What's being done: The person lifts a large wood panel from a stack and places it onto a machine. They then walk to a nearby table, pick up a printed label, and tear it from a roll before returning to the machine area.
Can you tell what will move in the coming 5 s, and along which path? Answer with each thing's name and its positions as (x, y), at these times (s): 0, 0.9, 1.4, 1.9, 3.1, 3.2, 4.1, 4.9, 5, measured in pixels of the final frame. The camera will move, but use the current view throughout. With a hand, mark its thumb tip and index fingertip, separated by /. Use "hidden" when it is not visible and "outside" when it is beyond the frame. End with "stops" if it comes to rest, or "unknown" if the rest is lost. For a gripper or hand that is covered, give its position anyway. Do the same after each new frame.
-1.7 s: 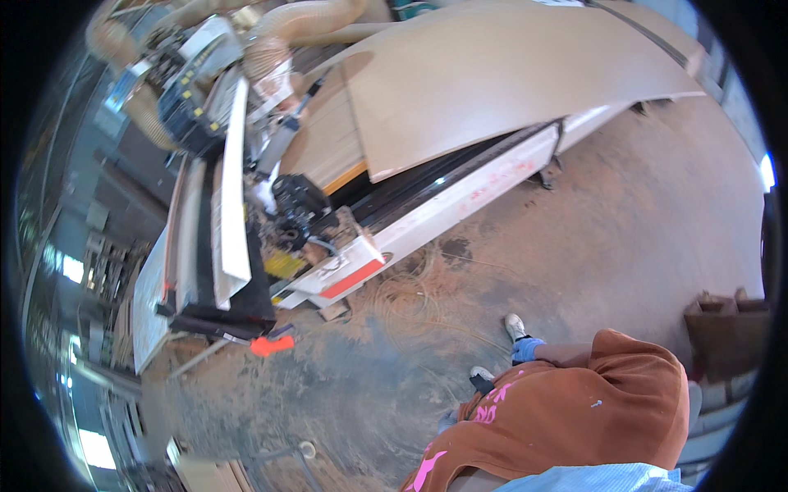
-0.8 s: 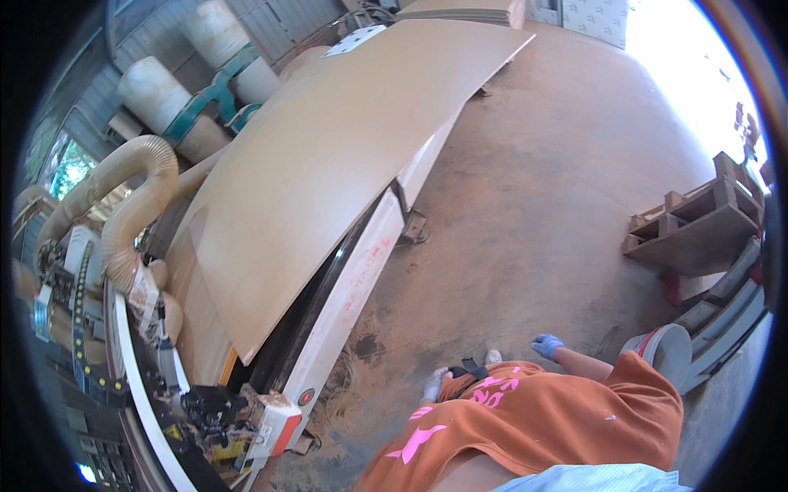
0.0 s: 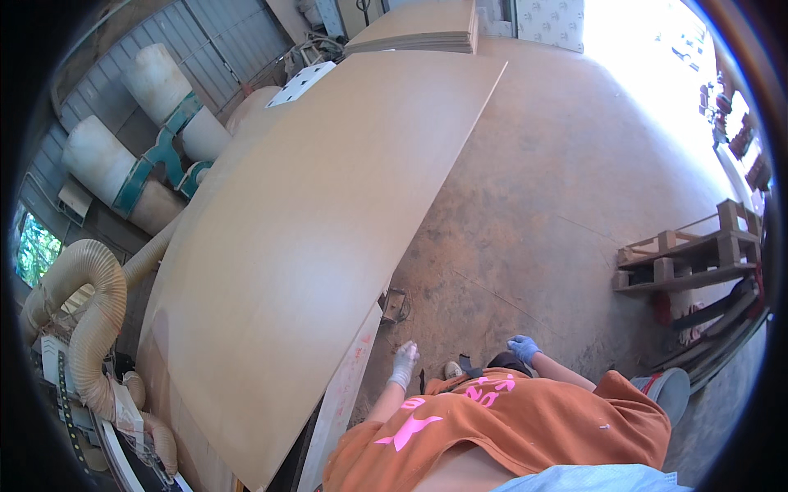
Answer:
left hand: (415, 344)/(416, 341) (442, 309)/(437, 311) (435, 356)/(435, 361) (472, 331)/(472, 335) (498, 483)/(501, 480) outside/(498, 491) unknown
right hand: (508, 343)/(508, 343) (491, 237)/(490, 239) (388, 182)/(380, 165) (423, 288)/(409, 297) (402, 447)/(401, 442) (393, 472)/(390, 466) outside outside outside

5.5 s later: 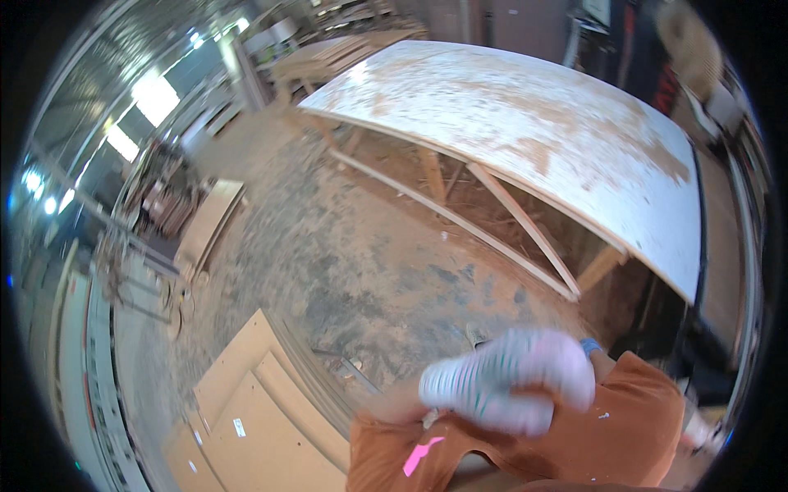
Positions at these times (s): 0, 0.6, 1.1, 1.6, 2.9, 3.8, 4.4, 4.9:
left hand: (547, 401)/(571, 384) (355, 321)/(356, 324) (289, 232)/(290, 233) (293, 215)/(294, 218) (316, 98)/(319, 94) (327, 91)/(329, 87) stops
right hand: (571, 348)/(574, 348) (398, 222)/(402, 225) (365, 163)/(368, 166) (323, 108)/(329, 107) (334, 102)/(339, 99) (341, 104)/(348, 101) (341, 104)/(348, 102) unknown

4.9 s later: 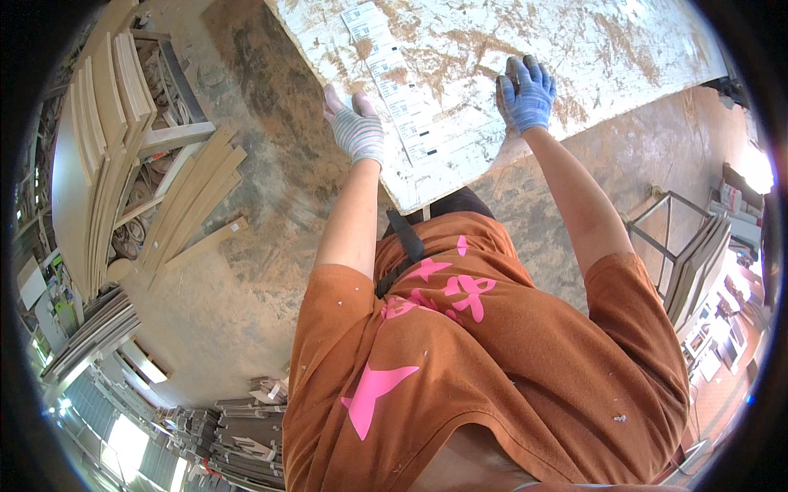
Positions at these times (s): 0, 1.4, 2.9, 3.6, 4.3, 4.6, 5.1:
short white printed label strip: (389, 81) (389, 81) (389, 81) (389, 81) (389, 81) (389, 81) (400, 66)
left hand: (360, 95)/(328, 85) (362, 95)/(327, 86) (362, 96)/(326, 87) (362, 96)/(327, 88) (363, 95)/(326, 86) (364, 102)/(329, 87) (285, 233)/(280, 228)

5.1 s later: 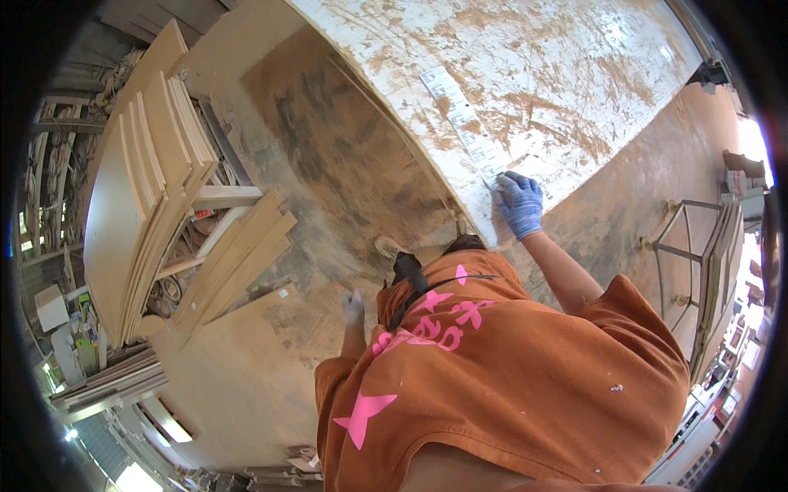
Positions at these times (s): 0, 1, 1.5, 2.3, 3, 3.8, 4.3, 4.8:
short white printed label strip: (465, 127) (280, 67) (238, 46) outside outside outside outside outside
left hand: (356, 288)/(348, 286) (271, 101)/(276, 95) (233, 61)/(245, 59) outside outside outside outside outside
right hand: (499, 194)/(501, 179) (291, 117)/(285, 112) (236, 47)/(234, 36) outside outside outside outside outside

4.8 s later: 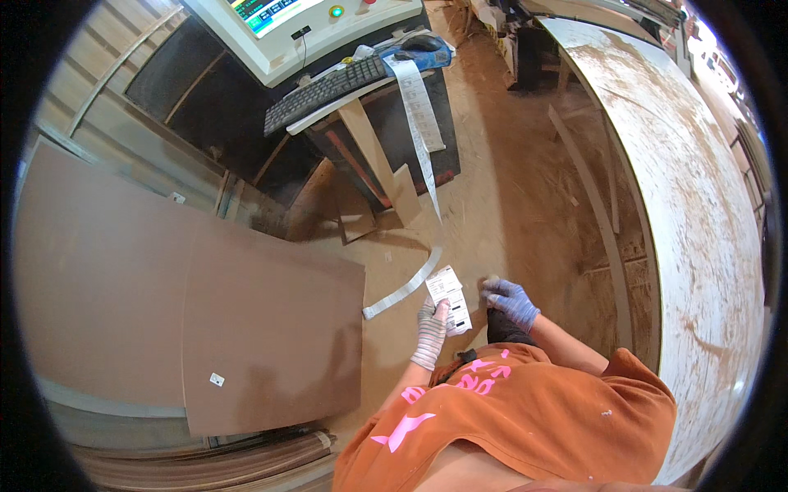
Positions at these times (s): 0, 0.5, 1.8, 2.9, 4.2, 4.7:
short white printed label strip: (449, 300) (430, 232) (371, 282) hidden hidden hidden
long white printed label strip: (420, 123) (420, 123) (422, 170) (376, 163) (414, 156) (415, 149)
left hand: (445, 301)/(445, 291) (426, 235)/(425, 228) (369, 280)/(362, 274) (393, 242)/(393, 238) (408, 239)/(408, 235) (408, 239)/(411, 233)
right hand: (488, 296)/(484, 284) (442, 137)/(447, 123) (416, 179)/(415, 174) (401, 182)/(399, 194) (380, 175)/(376, 171) (430, 126)/(419, 144)

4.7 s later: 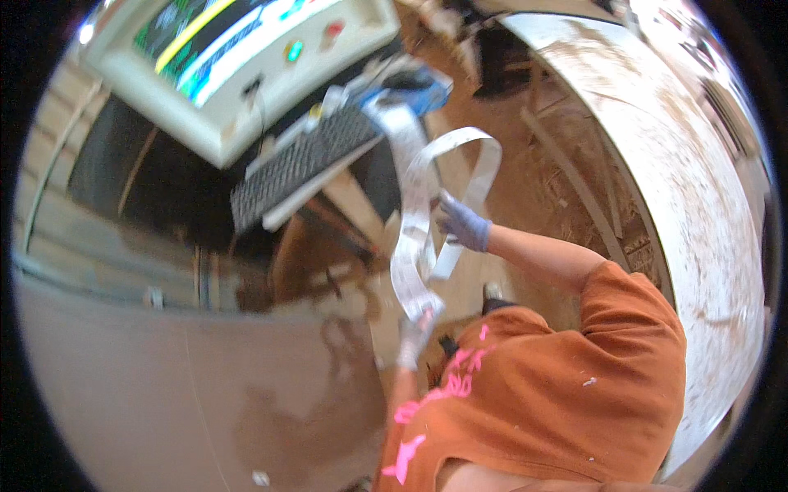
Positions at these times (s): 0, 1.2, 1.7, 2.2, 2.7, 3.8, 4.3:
long white printed label strip: (416, 209) (429, 269) (436, 270) (427, 219) (428, 270) (443, 239) (424, 260)
left hand: (430, 311)/(429, 302) (438, 315)/(434, 309) (438, 314)/(431, 304) (441, 322)/(437, 318) (441, 314)/(434, 311) (429, 329)/(431, 326) (440, 316)/(435, 308)
right hand: (441, 191)/(425, 208) (421, 275)/(418, 272) (419, 308)/(421, 303) (467, 152)/(430, 167) (427, 307)/(425, 302) (470, 183)/(474, 170) (428, 295)/(424, 286)

